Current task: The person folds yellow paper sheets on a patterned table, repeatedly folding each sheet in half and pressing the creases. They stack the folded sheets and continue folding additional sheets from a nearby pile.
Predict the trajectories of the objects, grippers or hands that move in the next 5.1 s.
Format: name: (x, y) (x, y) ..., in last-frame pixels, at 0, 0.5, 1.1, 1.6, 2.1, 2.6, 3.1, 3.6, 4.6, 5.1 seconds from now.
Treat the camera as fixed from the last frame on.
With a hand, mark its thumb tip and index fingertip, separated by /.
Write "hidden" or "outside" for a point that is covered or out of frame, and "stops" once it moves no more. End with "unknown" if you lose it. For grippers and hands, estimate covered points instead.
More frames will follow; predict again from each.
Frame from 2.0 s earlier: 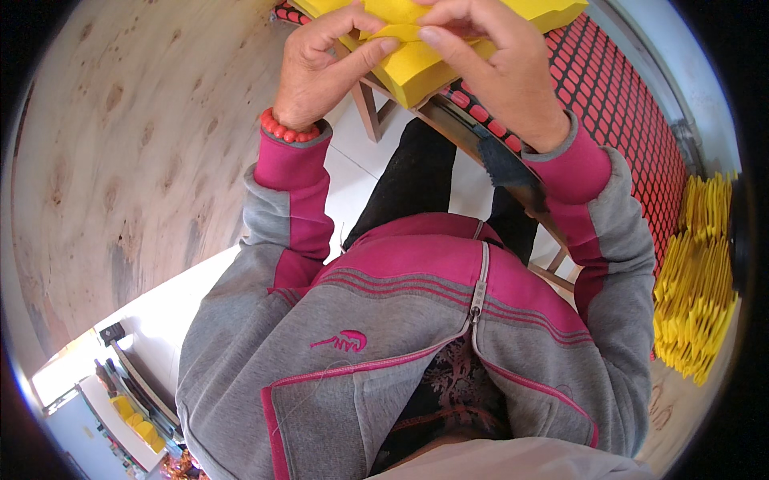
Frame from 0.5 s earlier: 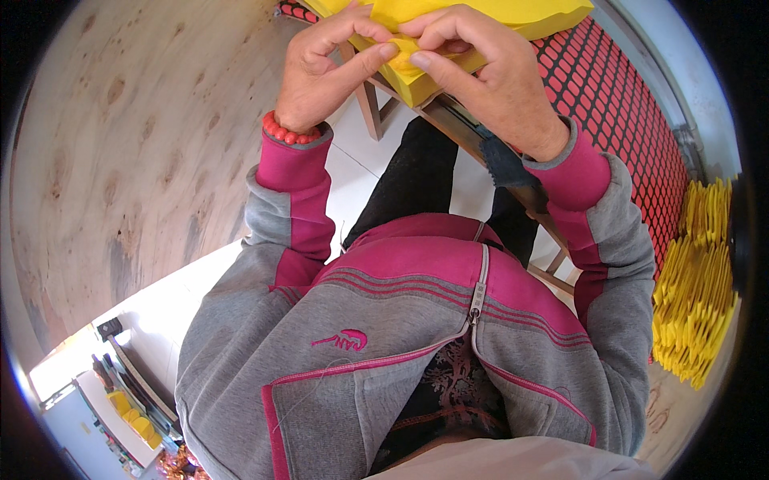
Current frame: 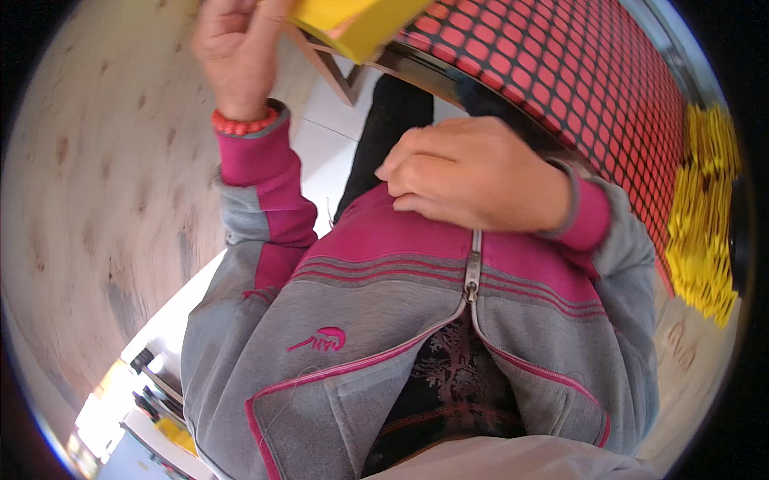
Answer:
bunch of yellow paper sheets: (330, 7) outside outside outside outside outside outside outside outside outside
left hand: outside (293, 3)/outside outside (308, 11)/(301, 2) (317, 11)/outside (326, 16)/outside outside (291, 2)/outside (287, 20)/outside (316, 10)/(309, 6)
right hand: (407, 206)/(413, 187) (482, 123)/(480, 108) (470, 139)/(471, 129) (375, 1)/outside outside outside outside (363, 17)/outside (335, 6)/outside outside

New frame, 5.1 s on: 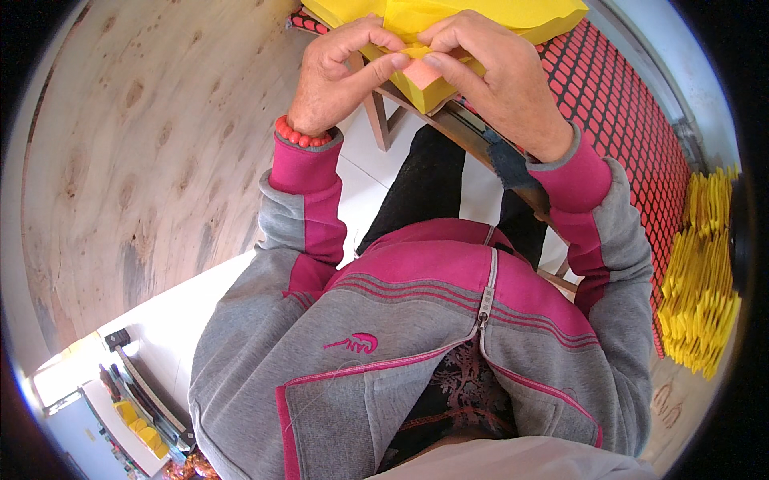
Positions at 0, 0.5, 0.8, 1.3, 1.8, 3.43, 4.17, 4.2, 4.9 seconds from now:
bunch of yellow paper sheets: (423, 11) (422, 11) (420, 12) (404, 47) (441, 20) (414, 19) stops
left hand: (404, 60)/(398, 54) (396, 62)/(401, 50) (390, 57)/(398, 49) (373, 51)/(380, 38) (405, 63)/(401, 52) (378, 47)/(394, 45) (383, 54)/(398, 44) (384, 55)/(398, 45) (376, 52)/(382, 42)
right hand: (435, 59)/(443, 52) (429, 60)/(441, 54) (424, 54)/(434, 46) (505, 183)/(511, 169) (511, 199)/(513, 186) (433, 54)/(437, 45) (432, 55)/(440, 47) (432, 55)/(440, 47) (435, 57)/(443, 41)

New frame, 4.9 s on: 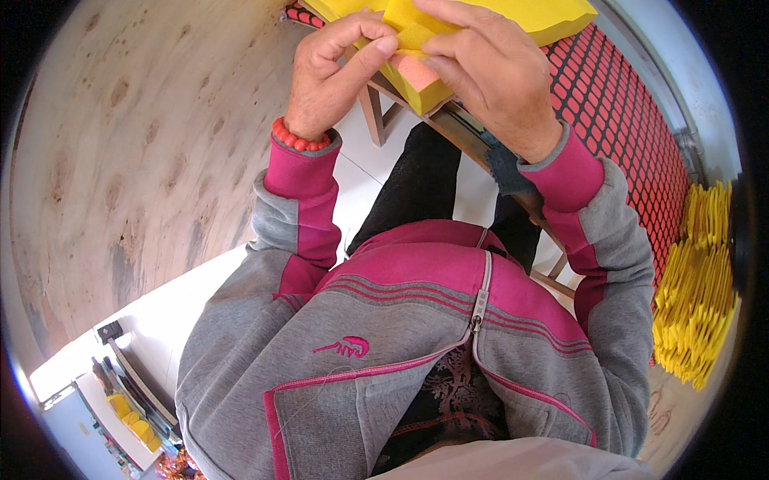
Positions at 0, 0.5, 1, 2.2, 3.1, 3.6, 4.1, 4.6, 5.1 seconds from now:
bunch of yellow paper sheets: (411, 18) (438, 17) (432, 15) (427, 10) (439, 13) (448, 3) outside stops
pink paper sheet: (417, 73) (417, 73) (403, 57) (411, 53) (465, 43) (462, 40) (421, 41) stops
left hand: (372, 48)/(380, 38) (384, 44)/(386, 32) (369, 33)/(366, 22) (395, 63)/(399, 48) (400, 52)/(393, 46) (398, 51)/(391, 44) (402, 51)/(399, 47) (399, 55)/(401, 45) (404, 58)/(398, 50)
right hand: (435, 55)/(445, 39) (454, 72)/(447, 56) (431, 72)/(421, 58) (436, 61)/(438, 50) (512, 191)/(516, 180) (507, 189)/(512, 185) (459, 46)/(457, 32) (433, 47)/(440, 39) (432, 54)/(448, 48)

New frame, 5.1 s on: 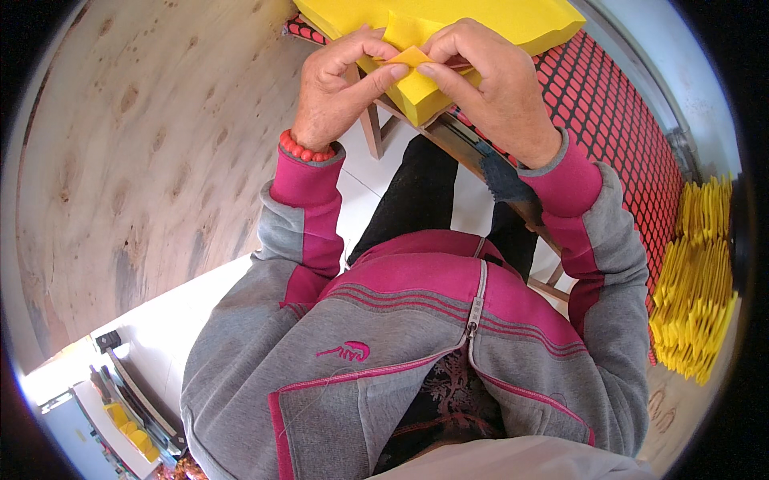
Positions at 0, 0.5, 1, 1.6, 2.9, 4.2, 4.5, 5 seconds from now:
bunch of yellow paper sheets: (427, 14) (426, 18) (423, 21) (423, 24) (416, 25) stops
right hand: (427, 67)/(441, 62) (430, 67)/(434, 60) (429, 73)/(433, 60) (452, 68)/(447, 58) stops

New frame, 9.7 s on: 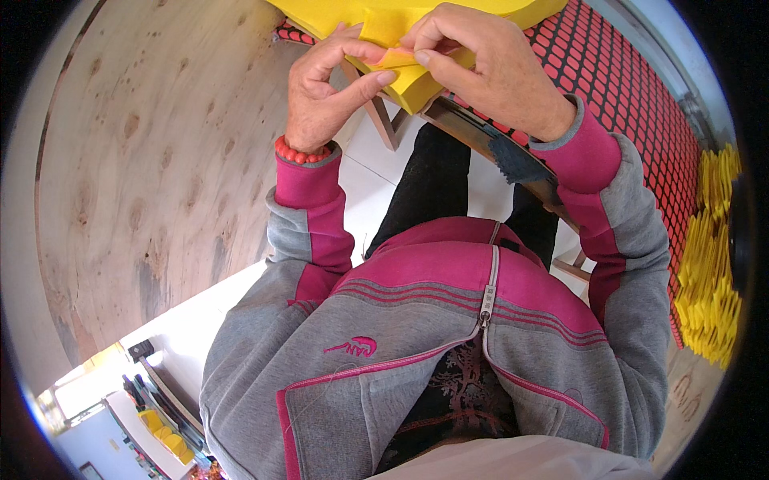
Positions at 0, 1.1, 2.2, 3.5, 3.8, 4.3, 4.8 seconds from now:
bunch of yellow paper sheets: (390, 16) (389, 19) (391, 22) (389, 24) (390, 28) (380, 21) (413, 5)
pink paper sheet: (390, 56) (396, 56) (396, 59) (396, 61) (423, 42) hidden hidden
left hand: (388, 79)/(383, 59) (389, 78)/(383, 61) (387, 81)/(383, 61) (386, 82)/(385, 59) (366, 61)/(364, 49) (343, 19)/(334, 14) (362, 40)/(371, 38)
right hand: (428, 58)/(433, 51) (430, 61)/(432, 53) (427, 62)/(423, 54) (431, 64)/(427, 53) (452, 49)/(455, 33) (516, 182)/(522, 169) (518, 170)/(522, 160)

